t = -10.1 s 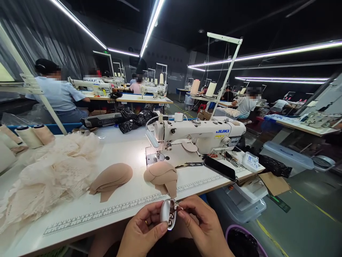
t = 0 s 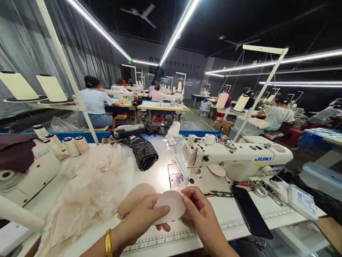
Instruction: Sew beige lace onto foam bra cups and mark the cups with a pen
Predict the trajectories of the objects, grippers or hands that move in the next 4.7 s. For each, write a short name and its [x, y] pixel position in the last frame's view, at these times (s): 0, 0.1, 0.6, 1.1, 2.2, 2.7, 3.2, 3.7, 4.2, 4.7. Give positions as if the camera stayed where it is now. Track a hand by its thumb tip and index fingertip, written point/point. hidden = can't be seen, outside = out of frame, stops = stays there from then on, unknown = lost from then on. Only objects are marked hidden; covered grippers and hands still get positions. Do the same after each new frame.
beige teardrop foam pad: [169, 206] [173, 213] [182, 218] [190, 223] [184, 221] [182, 224] [182, 224] [183, 225] [184, 230] [183, 230]
beige teardrop foam pad: hidden hidden [208, 223] [204, 216] [220, 192] [215, 183] [217, 175] stops
white marking pen: hidden hidden hidden hidden hidden hidden [224, 169] [235, 186] [252, 215] [218, 228]
left hand: [173, 206]/[173, 212] [177, 209]/[180, 215] unknown
right hand: [184, 196]/[181, 195] [187, 209]/[182, 199] [217, 218]/[212, 215] [217, 216]/[210, 213] [223, 181]/[221, 178] [224, 176]/[222, 174] [229, 170]/[227, 169] [221, 175]/[224, 171] [251, 209]/[260, 217] [225, 216]/[221, 227]

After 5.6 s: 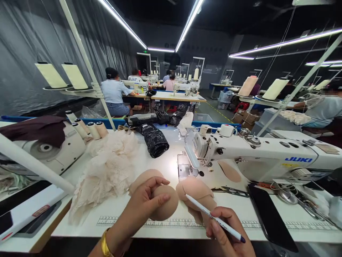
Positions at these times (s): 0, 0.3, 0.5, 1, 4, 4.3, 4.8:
beige teardrop foam pad: [165, 202] [158, 202] [169, 211] [162, 217] [173, 164] stops
stack of beige foam bra cups: [145, 180] [145, 180] [145, 180] [145, 180] [158, 197] outside outside
white marking pen: [203, 204] [196, 198] [184, 195] [196, 188] [189, 212] [186, 231] outside
left hand: [172, 194]/[169, 186] [165, 201]/[162, 183] [171, 214]/[167, 198] [169, 205]/[166, 213] [151, 213]/[161, 189] outside/[185, 251] outside

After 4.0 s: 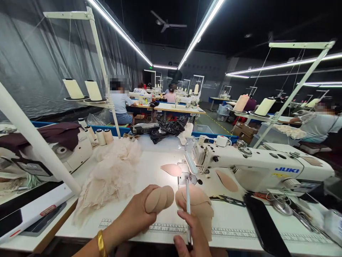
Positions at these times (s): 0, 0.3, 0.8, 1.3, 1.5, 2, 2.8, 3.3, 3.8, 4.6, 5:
stack of beige foam bra cups: [159, 200] outside outside outside hidden outside outside outside outside outside outside
white marking pen: [188, 211] [185, 230] outside outside outside outside outside outside outside outside outside
left hand: [152, 214]/[163, 193] [155, 256]/[183, 248] outside outside outside outside outside outside outside outside outside
right hand: [178, 234]/[177, 215] [182, 252]/[175, 239] outside outside outside outside outside outside outside outside outside

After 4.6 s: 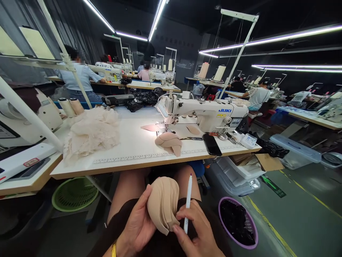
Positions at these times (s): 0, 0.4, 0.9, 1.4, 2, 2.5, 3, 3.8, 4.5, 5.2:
stack of beige foam bra cups: [163, 204] [164, 204] [168, 207] [175, 223] [163, 202] [157, 178] [159, 171] stops
white marking pen: [188, 203] [183, 202] [183, 200] [190, 191] [216, 188] [195, 169] [191, 158] [189, 158] stops
left hand: [152, 185]/[163, 183] [150, 186]/[153, 177] [158, 189]/[162, 181] [166, 194]/[181, 196] [146, 192]/[156, 177] [146, 171]/[150, 164] [149, 165]/[148, 155] [148, 167]/[149, 157] [148, 164]/[153, 161] [148, 162]/[153, 159]
right hand: [179, 225]/[180, 220] [177, 219]/[177, 220] [176, 219]/[169, 220] [201, 197]/[188, 189] [224, 188]/[209, 185] [199, 163]/[192, 169] [197, 152]/[191, 159] [193, 153]/[187, 160] [192, 154]/[187, 162] [191, 154]/[185, 163]

